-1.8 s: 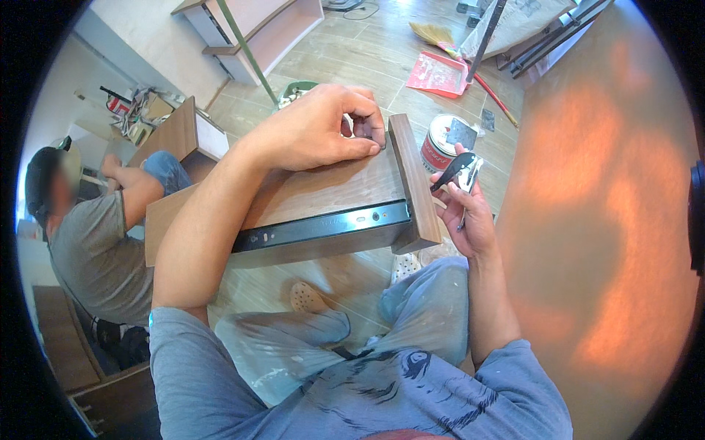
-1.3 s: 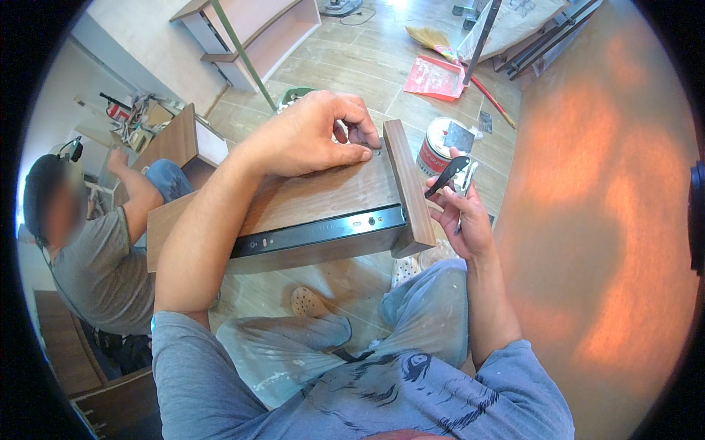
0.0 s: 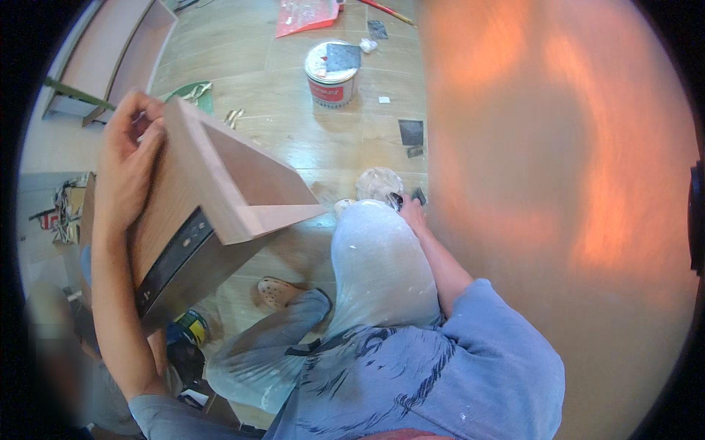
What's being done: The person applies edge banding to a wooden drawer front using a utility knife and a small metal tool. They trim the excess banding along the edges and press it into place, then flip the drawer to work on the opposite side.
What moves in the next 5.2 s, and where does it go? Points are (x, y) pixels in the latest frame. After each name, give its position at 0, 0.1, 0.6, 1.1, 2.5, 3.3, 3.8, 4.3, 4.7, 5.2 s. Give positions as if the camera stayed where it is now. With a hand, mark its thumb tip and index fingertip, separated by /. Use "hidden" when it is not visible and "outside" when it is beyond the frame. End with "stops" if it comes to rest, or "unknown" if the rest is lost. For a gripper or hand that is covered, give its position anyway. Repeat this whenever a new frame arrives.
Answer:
wooden drawer with metal slide: (209, 209) (207, 212) (202, 216) (199, 217) (208, 210) (209, 209) (225, 200) (229, 195) (232, 192) (227, 196)
putty-smeared scraper blades: (397, 201) (399, 202) (391, 178) stops
small dark metal blade: hidden hidden hidden (404, 212) (180, 140) (176, 135) hidden hidden hidden hidden
left hand: (162, 123)/(157, 121) (158, 122)/(154, 118) (140, 125)/(135, 123) (137, 116)/(134, 112) (136, 116)/(140, 105) (131, 121)/(136, 114) (140, 112)/(146, 105) (149, 109)/(153, 102) (149, 105)/(153, 97) (144, 112)/(151, 104)
right hand: (390, 212)/(404, 196) (392, 211)/(407, 196) (399, 187)/(394, 168) (396, 224)/(394, 218) (161, 123)/(167, 122) (164, 122)/(162, 116) (182, 122)/(191, 121) (200, 94)/(201, 85) (182, 103)/(192, 101) (185, 107)/(187, 110)

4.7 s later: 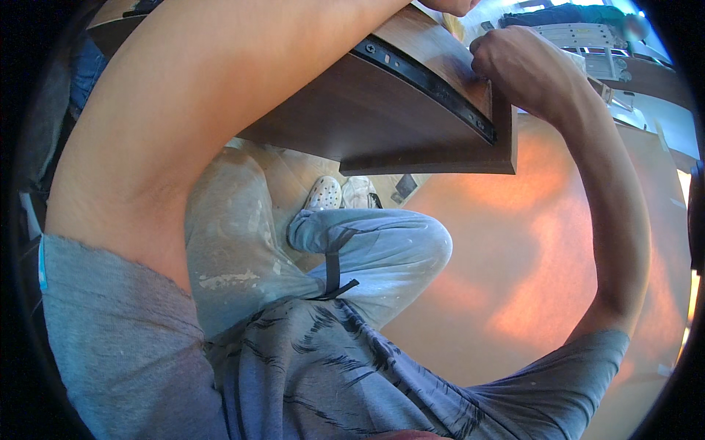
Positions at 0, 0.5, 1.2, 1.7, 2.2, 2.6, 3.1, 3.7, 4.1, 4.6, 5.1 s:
left hand: (453, 4)/(456, 6) outside/(452, 5) (450, 6)/(454, 10) (448, 5)/(451, 7) (447, 4)/(449, 6) (437, 5)/(437, 9) unknown
right hand: (495, 61)/(495, 67) (499, 67)/(493, 66) (499, 72)/(501, 70) (497, 64)/(499, 70) (511, 67)/(503, 62) (509, 67)/(499, 62) (502, 77)/(503, 76) (504, 74)/(502, 75) (494, 74)/(498, 73) (498, 80)/(496, 81) (496, 80)/(500, 85)

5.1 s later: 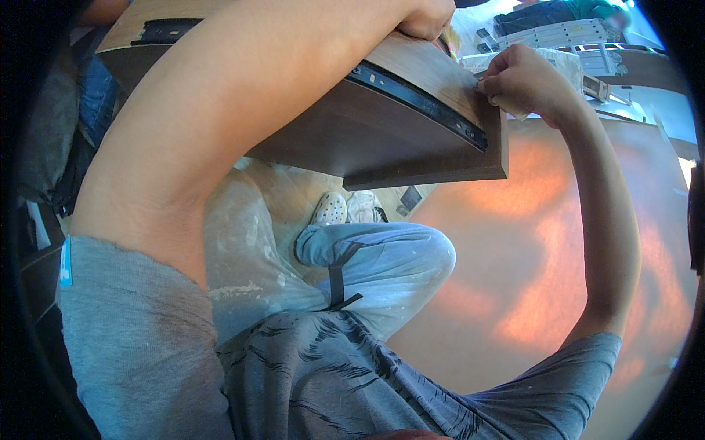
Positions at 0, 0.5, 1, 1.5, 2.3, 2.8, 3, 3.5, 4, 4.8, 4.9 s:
right hand: (487, 85)/(492, 90) (483, 86)/(493, 89) (494, 76)/(493, 77) (491, 71)/(481, 74) (485, 74)/(479, 75) (485, 74)/(479, 74) (487, 76)/(480, 78) (484, 72)/(478, 74) (492, 77)/(488, 80) (495, 88)/(489, 79) (496, 90)/(494, 83)

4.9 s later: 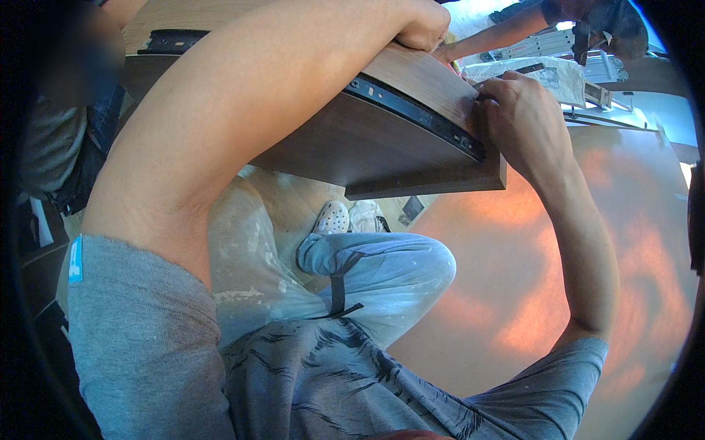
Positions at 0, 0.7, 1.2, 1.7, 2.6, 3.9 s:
wooden drawer with metal slide: (352, 110) (357, 110) (338, 110) (371, 105) (384, 100) (385, 101)
small dark metal blade: (483, 97) (468, 88) (504, 63) (479, 101) (471, 93) (468, 93)
left hand: (421, 48)/(417, 42) (422, 43)/(422, 41) (424, 41)/(426, 41) (460, 101)/(455, 93) (456, 97)/(454, 90) (452, 93)/(451, 92)
right hand: (496, 100)/(494, 94) (483, 88)/(490, 91) (521, 77)/(512, 68) (475, 100)/(467, 99) (467, 96)/(457, 95) (466, 98)/(454, 97)

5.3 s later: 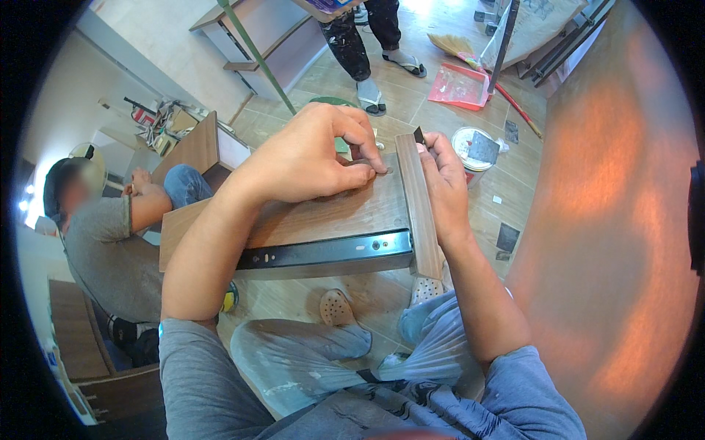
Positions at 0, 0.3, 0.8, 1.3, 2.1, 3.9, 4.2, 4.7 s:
left hand: (365, 174)/(380, 168) (376, 170)/(371, 160) (388, 172)/(382, 165) (389, 166)/(377, 171) (385, 178)/(383, 167) (393, 178)/(386, 177) (384, 177)/(384, 173) (381, 188)/(385, 178)

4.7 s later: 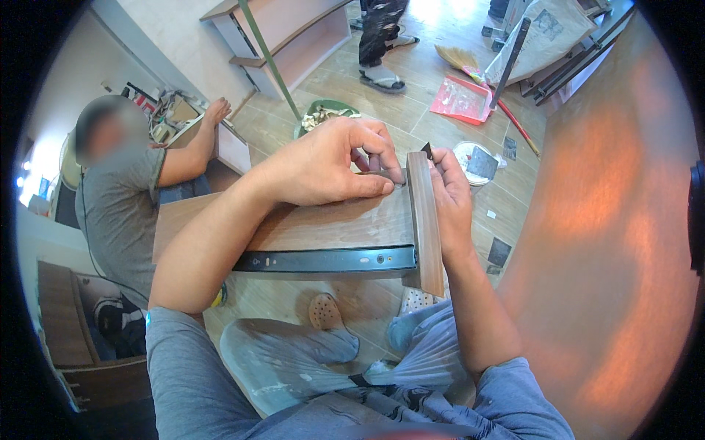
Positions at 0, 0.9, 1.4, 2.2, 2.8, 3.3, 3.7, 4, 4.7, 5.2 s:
left hand: (387, 193)/(392, 183) (373, 198)/(379, 182) (381, 205)/(381, 193) (385, 195)/(388, 185) (384, 189)/(388, 182) (385, 193)/(390, 183) (397, 187)/(391, 178) (397, 185)/(391, 175) (392, 184)/(388, 177) (393, 189)/(384, 181)

